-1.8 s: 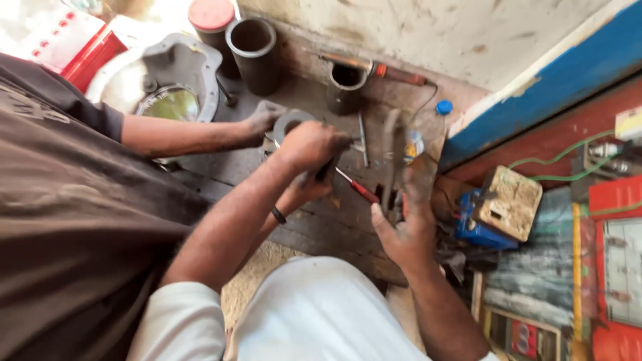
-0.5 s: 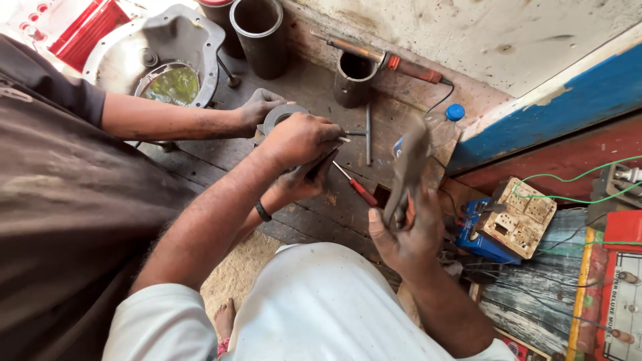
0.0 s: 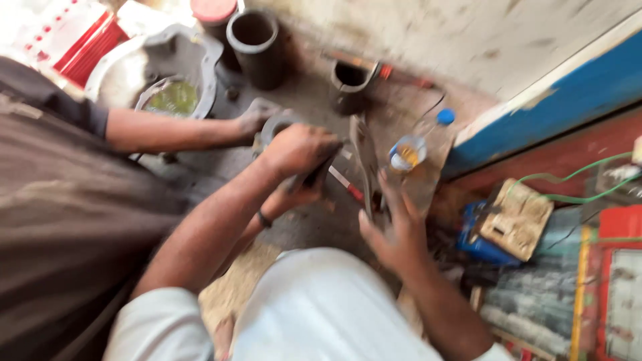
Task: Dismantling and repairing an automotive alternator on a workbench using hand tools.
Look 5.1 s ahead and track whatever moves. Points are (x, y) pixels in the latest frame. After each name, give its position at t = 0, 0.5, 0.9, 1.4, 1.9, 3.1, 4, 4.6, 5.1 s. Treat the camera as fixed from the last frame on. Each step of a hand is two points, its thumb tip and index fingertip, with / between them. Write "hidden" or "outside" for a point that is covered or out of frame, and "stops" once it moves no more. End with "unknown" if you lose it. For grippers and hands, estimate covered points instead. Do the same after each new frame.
red-handled combination pliers: (369, 170) (461, 216) (383, 197) (334, 223) (341, 225) stops
thin steel punch rod: (344, 152) (354, 149) (341, 127) (269, 163) (249, 182) (299, 176) (264, 158) (240, 161) (246, 157)
alternator with pulley and fan: (281, 136) (281, 136) (281, 136) (281, 136) (271, 165) (269, 181) (269, 166) (269, 162) (274, 156)
left hand: (330, 153)/(329, 148) (336, 151)/(335, 148) (335, 140)/(332, 134) (282, 173)/(254, 155) (275, 179)/(260, 173) (327, 196)/(266, 171) (291, 192)/(265, 148) (264, 176)/(253, 161) (222, 131)/(245, 127)
right hand: (363, 219)/(387, 181) (377, 218)/(393, 216) (375, 227)/(395, 195) (346, 226)/(350, 215) (329, 174)/(327, 178) (314, 172)/(291, 116) (300, 163)/(282, 112) (294, 158)/(285, 109) (367, 206)/(366, 192)

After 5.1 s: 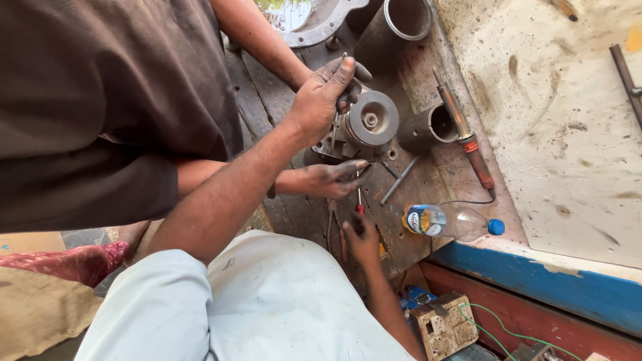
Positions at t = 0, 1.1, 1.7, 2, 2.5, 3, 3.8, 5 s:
red-handled combination pliers: (335, 223) (334, 217) (479, 152) (469, 68) (399, 60) (522, 28) hidden (477, 88)
thin steel punch rod: (338, 100) (354, 101) (377, 96) (368, 97) (360, 99) (365, 91) (356, 101) (371, 119)
left hand: (349, 61)/(364, 79) (374, 99)/(372, 88) (384, 105)/(385, 95) (380, 101)/(380, 90) (377, 96)/(376, 84) (373, 103)/(373, 87) (369, 107)/(370, 94) (372, 127)/(379, 117)
right hand: (346, 223)/(354, 213) (332, 244)/(344, 225) (451, 206)/(477, 168) (447, 128)/(477, 70) (447, 109)/(462, 48) (457, 108)/(464, 73) (452, 109)/(449, 84) (454, 147)/(479, 87)

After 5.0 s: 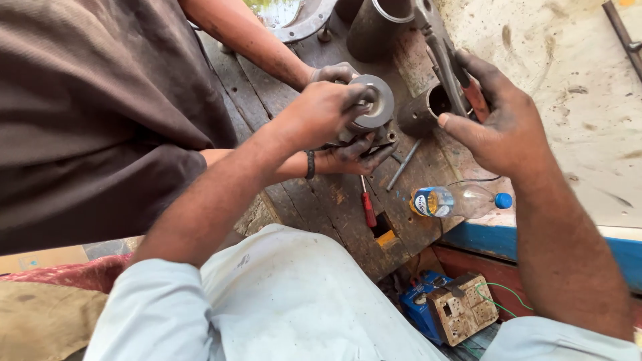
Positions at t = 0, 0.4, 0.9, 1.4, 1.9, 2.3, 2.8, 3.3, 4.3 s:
red-handled combination pliers: (444, 62) (474, 103) (491, 108) (484, 109) (490, 115) (474, 117) (514, 98) (507, 98) (498, 106)
thin steel punch rod: (359, 103) (314, 125) hidden hidden hidden (385, 120) (320, 98) (310, 105) (367, 125)
left hand: (361, 111)/(367, 101) (334, 134)/(342, 121) (335, 123)/(342, 114) (362, 135)/(367, 128) (313, 118)/(319, 109) (362, 136)/(373, 128) (327, 83)/(329, 80) (319, 104)/(328, 96) (359, 140)/(363, 135)
right hand: (445, 123)/(465, 56) (465, 166)/(487, 106) (478, 175)/(507, 118) (472, 179)/(499, 118) (476, 182)/(505, 123) (467, 186)/(493, 127) (491, 172)/(518, 116) (486, 173)/(514, 114) (475, 183)/(509, 121)

